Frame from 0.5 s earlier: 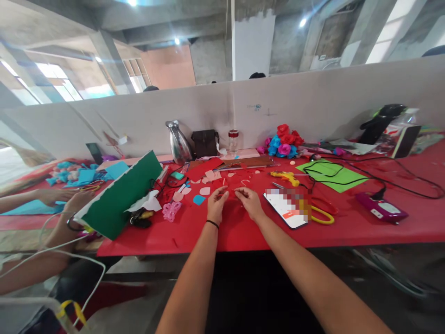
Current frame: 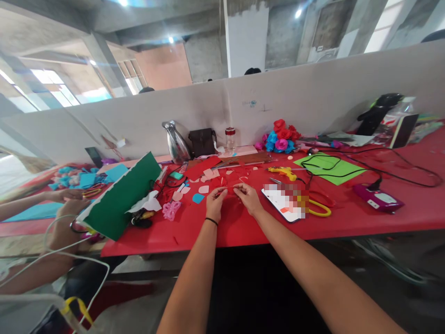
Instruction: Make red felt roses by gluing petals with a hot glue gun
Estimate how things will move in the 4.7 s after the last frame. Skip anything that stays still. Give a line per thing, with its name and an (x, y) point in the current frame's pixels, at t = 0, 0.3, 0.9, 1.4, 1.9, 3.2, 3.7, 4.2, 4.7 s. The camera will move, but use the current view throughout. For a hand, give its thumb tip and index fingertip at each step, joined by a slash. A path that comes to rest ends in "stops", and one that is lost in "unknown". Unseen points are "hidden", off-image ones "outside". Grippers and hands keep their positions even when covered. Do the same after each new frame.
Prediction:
yellow hot glue gun: (284, 172) (284, 172) (284, 172) (284, 172) (284, 172) (283, 169) (313, 135) (249, 174) (252, 175)
thin wooden stick with red felt strip: (222, 185) (222, 185) (223, 185) (231, 189) (232, 188) (231, 188) (226, 186) (219, 182) (230, 182)
left hand: (227, 191)/(225, 190) (228, 190)/(226, 191) (224, 186)/(225, 186) (233, 190)/(231, 191) (233, 190)/(231, 190) (234, 193)/(231, 196) (230, 192)/(227, 192) (231, 188)/(226, 191) (240, 190)/(235, 190)
right hand: (234, 190)/(233, 188) (230, 191)/(231, 186) (233, 190)/(233, 188) (236, 188)/(236, 186) (237, 187)/(237, 187) (282, 169)/(285, 167) (288, 151)/(292, 151) (237, 182)/(241, 180) (236, 188)/(243, 183)

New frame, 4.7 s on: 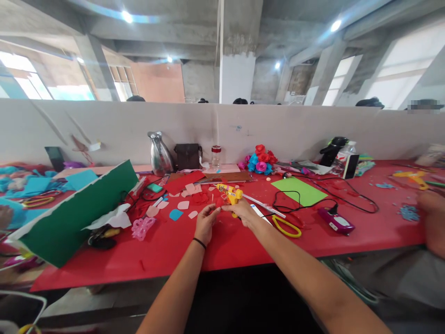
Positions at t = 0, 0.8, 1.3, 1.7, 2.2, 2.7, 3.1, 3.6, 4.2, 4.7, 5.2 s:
yellow hot glue gun: (234, 195) (241, 209) (238, 211) (234, 213) (229, 214) (229, 214) (230, 213) (231, 213) (230, 228) (255, 181) (251, 188)
thin wooden stick with red felt strip: (212, 200) (212, 204) (210, 204) (210, 205) (211, 206) (212, 206) (212, 205) (213, 205) (212, 205) (209, 207) (203, 210)
left hand: (221, 209)/(217, 208) (216, 213)/(211, 217) (215, 211)/(208, 216) unknown
right hand: (217, 207)/(224, 202) (234, 219)/(240, 223) (232, 218)/(239, 226) (228, 219)/(236, 228) (223, 221)/(229, 226) (223, 220)/(232, 226) (224, 219)/(232, 224) (225, 220)/(231, 224) (237, 228)/(238, 226) (255, 191)/(257, 185) (246, 189)/(247, 184)

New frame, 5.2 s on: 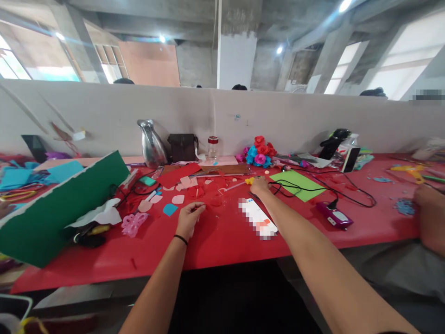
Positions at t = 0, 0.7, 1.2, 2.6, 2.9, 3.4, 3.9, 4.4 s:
thin wooden stick with red felt strip: (200, 204) (206, 205) (206, 200) (210, 201) (210, 201) (209, 201) (210, 201) (207, 198)
right hand: (245, 182)/(246, 177) (211, 209)/(211, 211) (216, 198)/(216, 198) (216, 196)/(217, 198) (216, 196)/(216, 197) (215, 197)/(216, 198) (214, 198)/(216, 199) (211, 205)/(211, 202)

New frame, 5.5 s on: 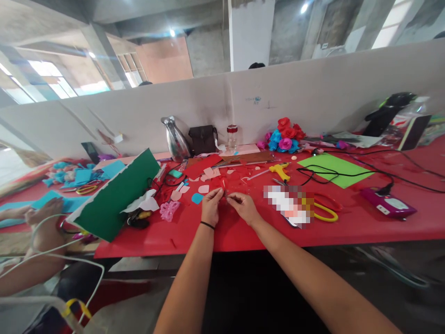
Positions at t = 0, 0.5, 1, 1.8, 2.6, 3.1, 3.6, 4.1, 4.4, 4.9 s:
left hand: (224, 190)/(223, 190) (224, 191)/(223, 191) (226, 191)/(224, 192) (229, 193)/(228, 195) (232, 195)/(231, 197) (226, 192)/(225, 193) (225, 192)/(223, 193) (222, 189)/(219, 190) (223, 190)/(221, 192) (225, 192)/(222, 192)
right hand: (227, 199)/(226, 201) (226, 200)/(224, 203) (226, 201)/(225, 203) (235, 177)/(226, 188) (219, 174)/(224, 175) (229, 201)/(230, 204) (234, 196)/(233, 201) (276, 155)/(274, 145) (227, 203)/(225, 200) (229, 201)/(227, 202)

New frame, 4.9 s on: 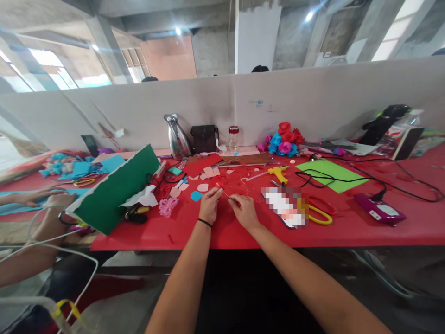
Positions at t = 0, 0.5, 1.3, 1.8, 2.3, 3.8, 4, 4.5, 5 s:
left hand: (225, 190)/(221, 190) (225, 191)/(222, 191) (221, 187)/(222, 190) (218, 187)/(217, 189) (225, 192)/(220, 192) (225, 194)/(219, 195) (225, 194)/(221, 190) (223, 194)/(218, 185) (217, 191)/(214, 184)

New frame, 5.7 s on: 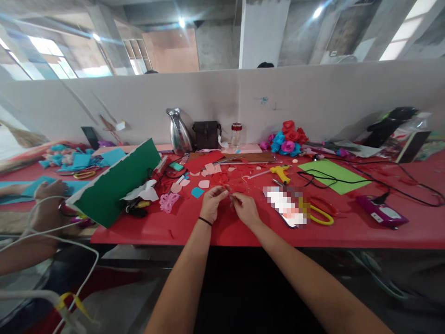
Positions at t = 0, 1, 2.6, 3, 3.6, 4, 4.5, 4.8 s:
yellow hot glue gun: (280, 173) (280, 173) (280, 170) (284, 155) (256, 182) (251, 186) stops
right hand: (231, 197)/(227, 201) (230, 177)/(227, 179) (277, 172)/(278, 172) (280, 161)/(285, 157) (249, 192)/(253, 193) (245, 194)/(250, 195) stops

